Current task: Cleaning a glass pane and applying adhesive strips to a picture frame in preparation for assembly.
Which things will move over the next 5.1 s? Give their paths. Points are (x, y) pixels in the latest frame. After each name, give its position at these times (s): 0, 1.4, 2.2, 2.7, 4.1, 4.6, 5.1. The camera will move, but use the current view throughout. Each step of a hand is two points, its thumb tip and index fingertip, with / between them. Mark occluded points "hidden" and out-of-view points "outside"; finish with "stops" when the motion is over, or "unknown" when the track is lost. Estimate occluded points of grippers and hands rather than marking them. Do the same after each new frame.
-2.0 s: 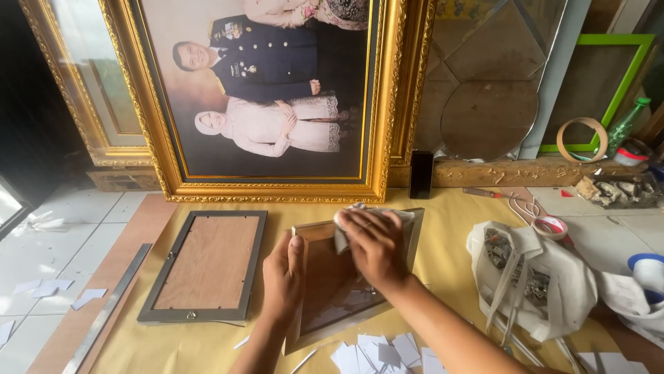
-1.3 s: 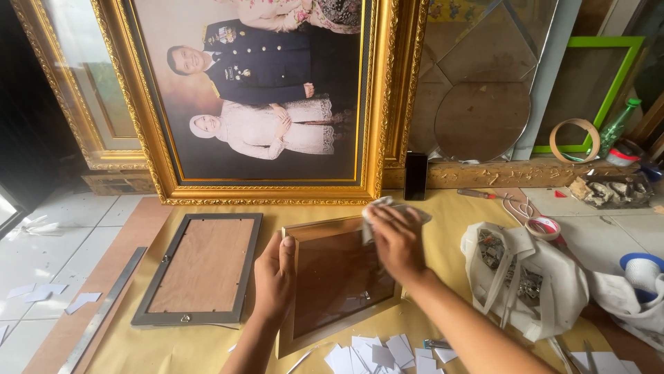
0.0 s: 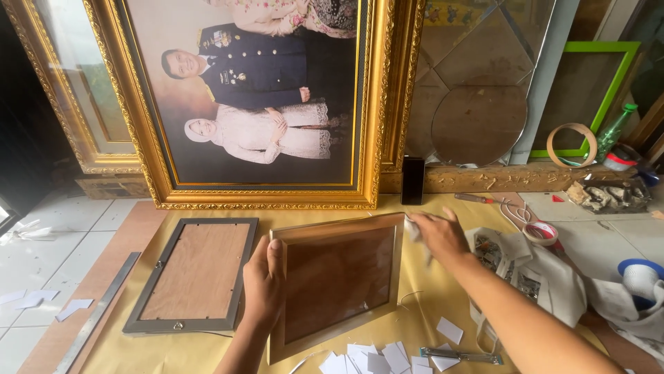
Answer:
small gold picture frame with glass: (337, 283) (332, 288) (337, 288) (342, 285) (353, 244) (333, 279) (331, 281)
white wiping cloth: (417, 235) (333, 224) (339, 233) (424, 230) (413, 213) (359, 198) (317, 205)
left hand: (272, 241)/(275, 265) (278, 251)/(287, 256) (284, 257)/(286, 268) (281, 250)/(279, 266) (248, 252)/(282, 262) (296, 247)/(291, 225) (291, 256)/(298, 242)
right hand: (426, 230)/(408, 219) (299, 240)/(286, 229) (309, 245)/(295, 235) (424, 208)/(414, 226) (411, 174)/(403, 179) (298, 217)/(296, 211) (276, 242)/(261, 227)

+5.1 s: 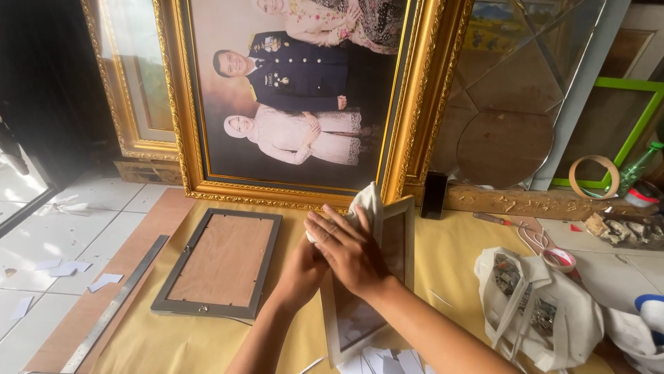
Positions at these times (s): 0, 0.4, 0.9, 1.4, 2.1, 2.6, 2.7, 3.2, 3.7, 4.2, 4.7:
small gold picture frame with glass: (365, 283) (367, 288) (374, 288) (372, 289) (375, 284) (371, 290) (372, 289) (373, 290) (375, 289) (377, 290) (381, 287)
white wiping cloth: (361, 208) (403, 209) (416, 210) (403, 209) (413, 202) (358, 225) (361, 224) (356, 225) (407, 213) (386, 222) (435, 232)
left hand: (329, 255)/(337, 242) (327, 263)/(342, 230) (334, 267)/(346, 233) (332, 270)/(343, 236) (335, 268)/(346, 234) (332, 266)/(334, 248) (340, 268)/(343, 248) (333, 264)/(342, 244) (341, 266)/(347, 231) (352, 265)/(356, 234) (336, 269)/(347, 241)
right hand: (318, 239)/(306, 223) (362, 226)/(351, 210) (372, 223)/(364, 215) (370, 228)/(360, 217) (415, 210)/(405, 198) (320, 249)/(311, 239) (328, 249)/(319, 240) (319, 251)/(310, 241) (385, 227)/(375, 215) (357, 236)/(346, 229) (437, 216)/(428, 207)

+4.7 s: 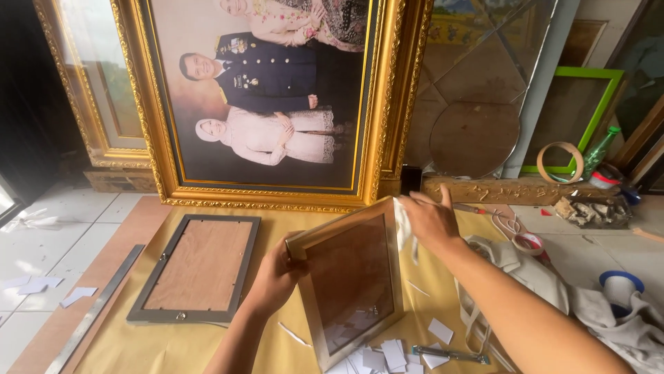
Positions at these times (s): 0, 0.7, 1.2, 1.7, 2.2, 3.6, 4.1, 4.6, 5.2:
small gold picture frame with glass: (350, 283) (350, 284) (352, 287) (351, 286) (351, 289) (349, 291) (351, 283) (348, 234) (325, 270)
white wiping cloth: (405, 225) (393, 190) (393, 199) (391, 198) (383, 199) (380, 215) (401, 249) (363, 179) (331, 225)
left hand: (304, 269)/(315, 240) (308, 269)/(320, 237) (312, 271)/(326, 236) (315, 269)/(328, 236) (314, 271)/(330, 236) (315, 268)/(322, 244) (307, 265)/(316, 245) (289, 275)/(286, 261) (288, 244)/(288, 239)
right hand: (406, 210)/(397, 202) (370, 214)/(362, 205) (393, 211)/(382, 201) (396, 213)/(384, 199) (376, 216)/(371, 201) (338, 236)/(326, 229) (398, 226)/(402, 218) (358, 179)/(351, 169) (287, 234)/(278, 216)

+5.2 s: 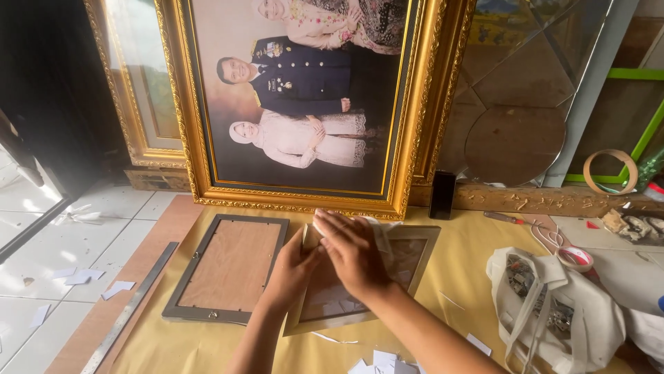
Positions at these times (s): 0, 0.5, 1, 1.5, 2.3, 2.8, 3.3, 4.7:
small gold picture frame with glass: (360, 276) (354, 282) (363, 286) (374, 289) (374, 293) (373, 294) (373, 298) (358, 278)
white wiping cloth: (368, 231) (392, 224) (382, 234) (413, 222) (378, 230) (428, 232) (360, 239) (371, 224)
left hand: (323, 247)/(323, 243) (320, 250)/(323, 246) (321, 261)/(326, 241) (331, 258)/(338, 247) (334, 262)/(337, 247) (335, 262)/(339, 255) (327, 271)/(330, 263) (315, 258)/(322, 236)
right hand: (323, 238)/(315, 219) (371, 236)/(362, 222) (345, 241)/(335, 236) (408, 238)/(401, 226) (351, 243)/(344, 234) (410, 240)/(396, 229) (326, 250)/(314, 245) (333, 235)/(324, 230)

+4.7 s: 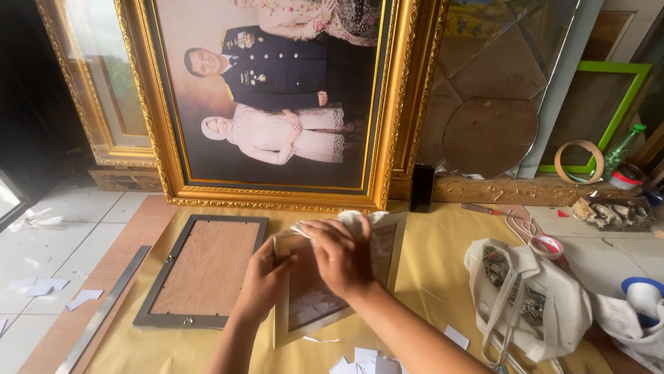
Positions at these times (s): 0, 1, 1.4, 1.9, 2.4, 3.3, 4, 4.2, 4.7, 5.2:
small gold picture frame with glass: (338, 277) (342, 274) (349, 272) (341, 277) (338, 280) (367, 253) (326, 285) (324, 286) (327, 292) (328, 291)
white wiping cloth: (351, 222) (403, 216) (437, 249) (388, 221) (361, 221) (425, 214) (359, 203) (384, 201) (362, 210) (350, 207)
left hand: (294, 259)/(301, 237) (298, 256)/(301, 236) (308, 254)/(313, 232) (308, 254)/(315, 234) (295, 261)/(304, 242) (305, 289)/(301, 281) (280, 229)/(291, 236) (279, 229)/(290, 239) (299, 238)/(298, 223) (295, 236)/(298, 222)
right hand: (312, 235)/(302, 230) (373, 225)/(362, 216) (456, 228)/(449, 230) (357, 232)/(349, 218) (343, 230)/(327, 224) (414, 181)/(411, 170) (324, 229)/(306, 209) (359, 222)/(346, 196) (325, 229)/(305, 213) (335, 231)/(321, 222)

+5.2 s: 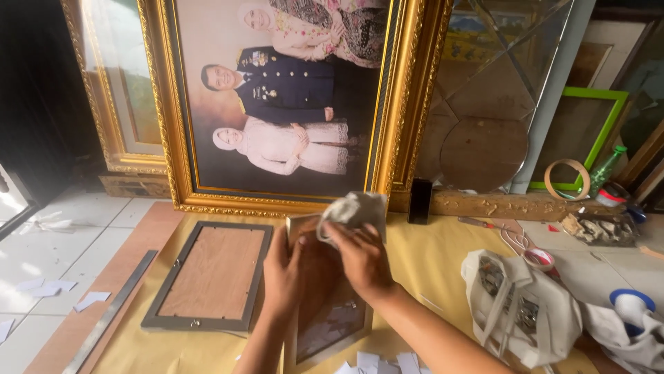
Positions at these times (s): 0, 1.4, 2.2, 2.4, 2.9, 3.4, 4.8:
small gold picture frame with glass: (332, 291) (332, 289) (341, 285) (336, 288) (333, 290) (369, 264) (334, 308)
white wiping cloth: (354, 213) (342, 221) (341, 240) (322, 242) (389, 251) (379, 223) (326, 319)
left hand: (302, 239)/(305, 225) (297, 240)/(304, 244) (314, 234)/(308, 248) (301, 240)/(294, 258) (296, 241)/(280, 263) (317, 251)/(333, 255) (284, 261)/(296, 267)
right hand: (340, 235)/(327, 226) (317, 230)/(303, 226) (353, 217)/(343, 206) (313, 223)/(310, 225) (415, 219)/(394, 230) (372, 179)/(378, 206) (310, 286)/(314, 276)

